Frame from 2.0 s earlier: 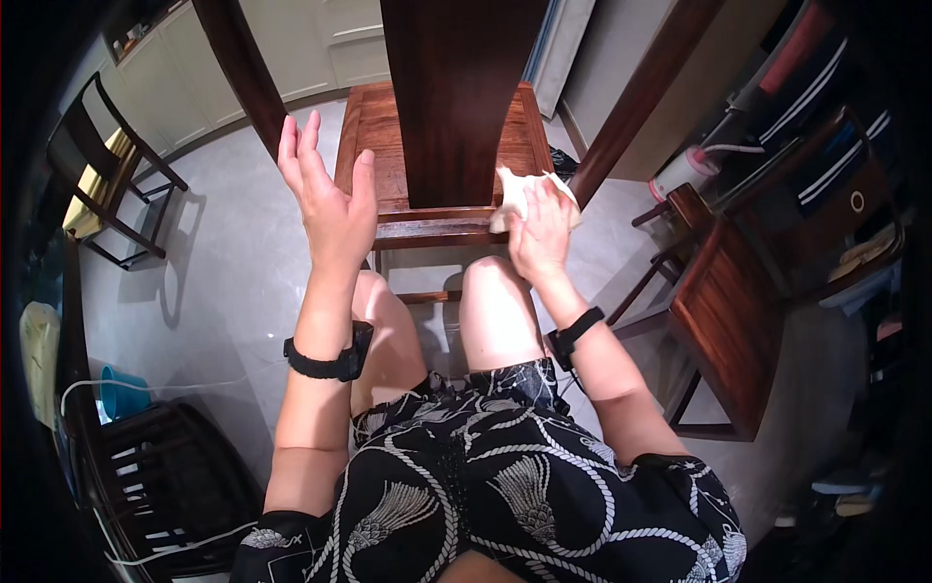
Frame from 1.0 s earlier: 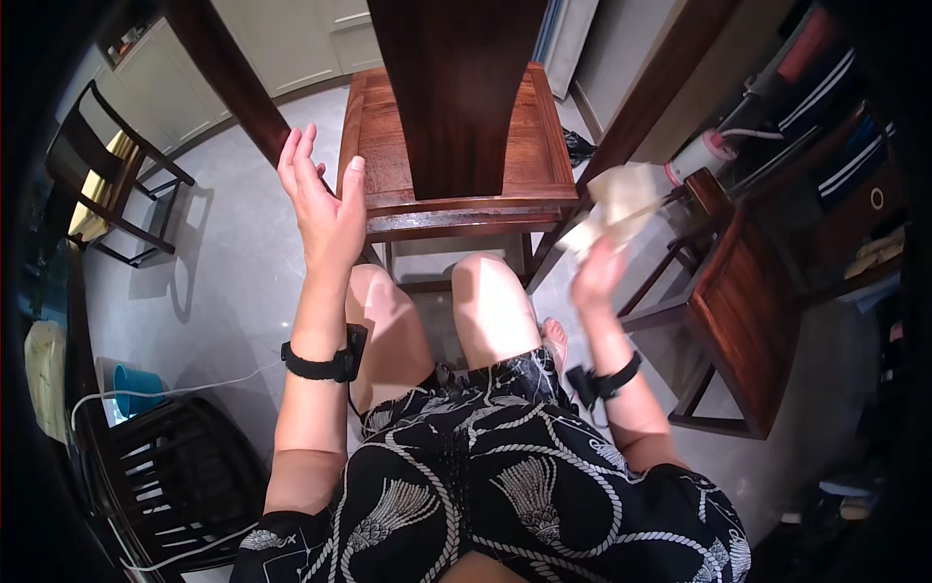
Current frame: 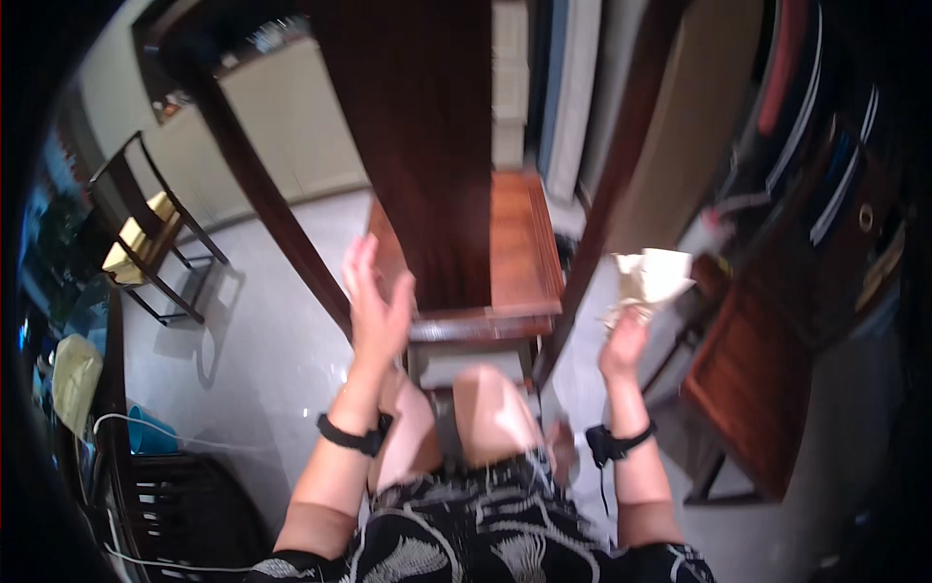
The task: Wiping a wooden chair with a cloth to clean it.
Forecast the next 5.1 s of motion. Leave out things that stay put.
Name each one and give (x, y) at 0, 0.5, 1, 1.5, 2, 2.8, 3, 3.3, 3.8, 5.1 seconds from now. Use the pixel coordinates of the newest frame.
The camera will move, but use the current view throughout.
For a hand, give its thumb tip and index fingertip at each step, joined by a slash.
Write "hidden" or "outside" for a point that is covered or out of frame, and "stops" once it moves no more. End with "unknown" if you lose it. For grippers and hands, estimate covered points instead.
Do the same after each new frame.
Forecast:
cream cleaning cloth: (651, 278) outside (180, 34) (264, 137) (346, 290) (371, 286) (381, 301) (397, 312) (369, 292) outside
left hand: (404, 279)/(372, 237) (412, 228)/(389, 192) (253, 263)/(251, 237) (227, 300)/(235, 280) (255, 317)/(255, 306) (313, 314)/(310, 305) (313, 315)/(308, 306) (328, 318)/(320, 307) (344, 326)/(334, 312) (389, 246)/(416, 229)
right hand: (624, 303)/(617, 290) outside (175, 80)/(156, 47) (255, 208)/(249, 183) (344, 325)/(336, 307) (363, 318)/(363, 289) (391, 327)/(377, 297) (421, 333)/(397, 302) (365, 335)/(356, 309) (339, 56)/outside

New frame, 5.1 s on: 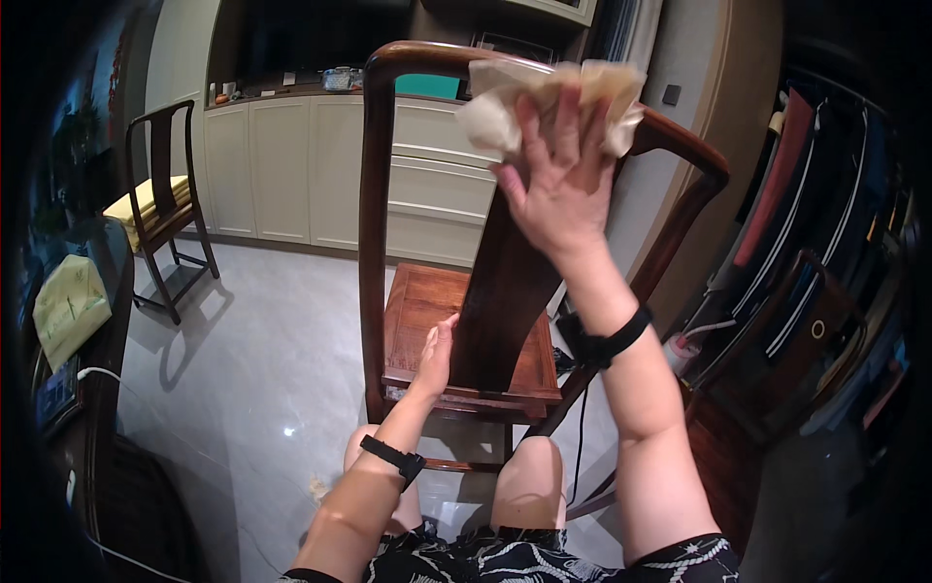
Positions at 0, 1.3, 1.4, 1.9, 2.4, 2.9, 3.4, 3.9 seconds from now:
cream cleaning cloth: (550, 102) (518, 209) (497, 224) (457, 360) (590, 150) (506, 351) (501, 409) (512, 218)
left hand: (442, 323)/(457, 315) (417, 311)/(457, 315) (412, 309)/(455, 314) (413, 315)/(448, 316) (445, 355)/(447, 329) (444, 355)/(446, 328) (450, 357)/(446, 328) (443, 361)/(438, 333)
right hand: (494, 168)/(521, 100) (513, 243)/(502, 197) (514, 226)/(508, 180) (460, 400)/(444, 369) (575, 201)/(564, 155) (479, 388)/(490, 351) (502, 435)/(499, 412) (485, 272)/(500, 218)

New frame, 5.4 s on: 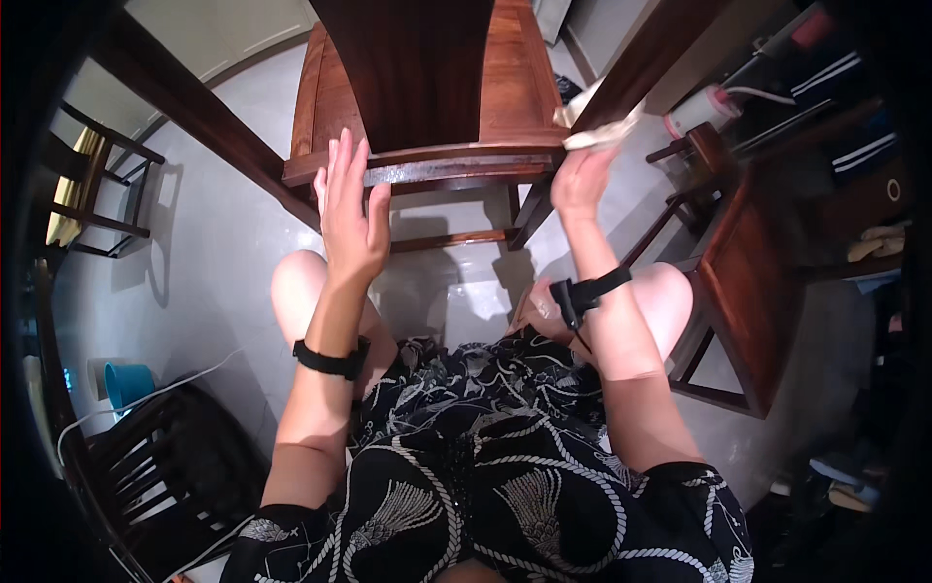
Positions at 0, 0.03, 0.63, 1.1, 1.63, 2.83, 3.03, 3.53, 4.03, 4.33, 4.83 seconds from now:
cream cleaning cloth: (597, 128) (598, 144) (558, 212) (521, 224) (493, 217) (547, 167) (531, 173) (361, 182) (436, 171) (514, 159) (507, 172)
left hand: (387, 180)/(370, 137) (391, 179)/(374, 136) (498, 176)/(510, 136) (579, 229)/(591, 194) (492, 227)/(490, 219) (481, 220)/(477, 195) (472, 229)/(467, 208) (369, 221)/(374, 212) (348, 232)/(340, 215) (346, 227)/(339, 211) (314, 234)/(312, 220)
right hand: (587, 136)/(606, 119) (572, 156)/(593, 141) (594, 195)/(565, 178) (533, 223)/(515, 224) (501, 219)/(494, 216) (533, 204)/(533, 167) (522, 196)/(521, 156) (356, 202)/(376, 168) (447, 187)/(440, 163) (521, 174)/(510, 149) (541, 146)/(497, 122)

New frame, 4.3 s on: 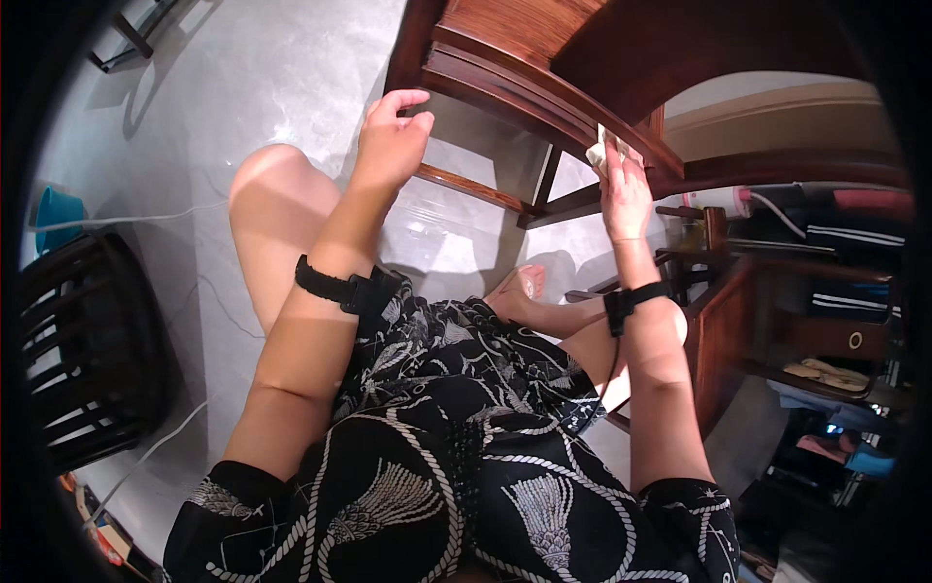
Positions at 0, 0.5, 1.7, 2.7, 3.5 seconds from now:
cream cleaning cloth: (609, 152) (588, 158) (434, 67) (388, 51) hidden
left hand: (425, 116)/(421, 98) (392, 104)/(391, 89) (382, 115)/(375, 98) (338, 64)/(323, 48) (409, 77)/(427, 78)
right hand: (604, 167)/(613, 142) (632, 155)/(606, 113) (426, 94)/(442, 60) (411, 104)/(397, 72) (405, 190)/(392, 178)

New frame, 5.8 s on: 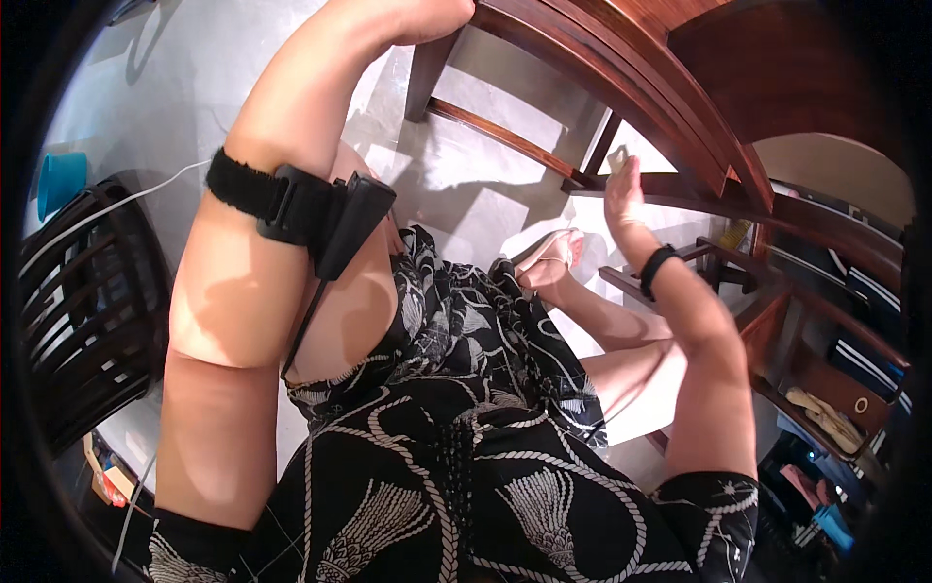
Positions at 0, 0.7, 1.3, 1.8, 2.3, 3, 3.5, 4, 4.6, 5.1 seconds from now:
cream cleaning cloth: (619, 160) (589, 149) (647, 151) (642, 109) (640, 144) (558, 82) outside (450, 95) hidden hidden
left hand: (445, 4)/(427, 4) (386, 15)/(364, 14) (400, 4)/(359, 5) outside outside (351, 1)/outside (310, 27)/(304, 1) (319, 4)/outside outside outside
right hand: (614, 189)/(623, 166) (594, 186)/(597, 156) (654, 185)/(660, 171) (658, 136)/(663, 123) (642, 145)/(646, 143) (579, 97)/(595, 103) (467, 26)/(461, 25) (460, 110)/(453, 74) (355, 66)/(364, 38) (354, 101)/(345, 87)

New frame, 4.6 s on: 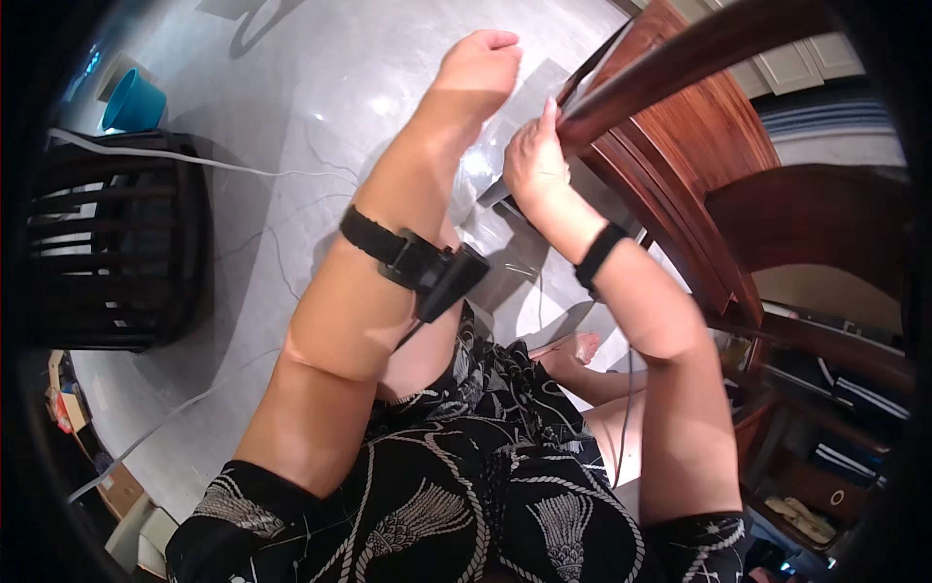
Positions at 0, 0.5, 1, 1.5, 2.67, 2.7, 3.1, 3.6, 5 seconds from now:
cream cleaning cloth: hidden hidden hidden (504, 193) (641, 314) (646, 313) (777, 290) (759, 325) (641, 246)
high-backed wooden chair with bare seat: (699, 175) (699, 175) (699, 175) (699, 175) (699, 175) (699, 175) (717, 160) (721, 178) (712, 211)
left hand: (517, 48)/(512, 41) (554, 45)/(555, 44) (573, 36)/(560, 37) (613, 72)/(617, 85) (598, 97)/(559, 56) (587, 97)/(545, 51) (597, 142)/(540, 85) (616, 180)/(598, 180) (546, 47)/(572, 48)
right hand: (521, 153)/(533, 135) (488, 177)/(484, 161) (484, 200)/(477, 187) (516, 207)/(523, 180) (639, 312)/(641, 312) (645, 309)/(645, 309) (786, 311)/(783, 289) (774, 351)/(772, 324) (629, 280)/(654, 251)

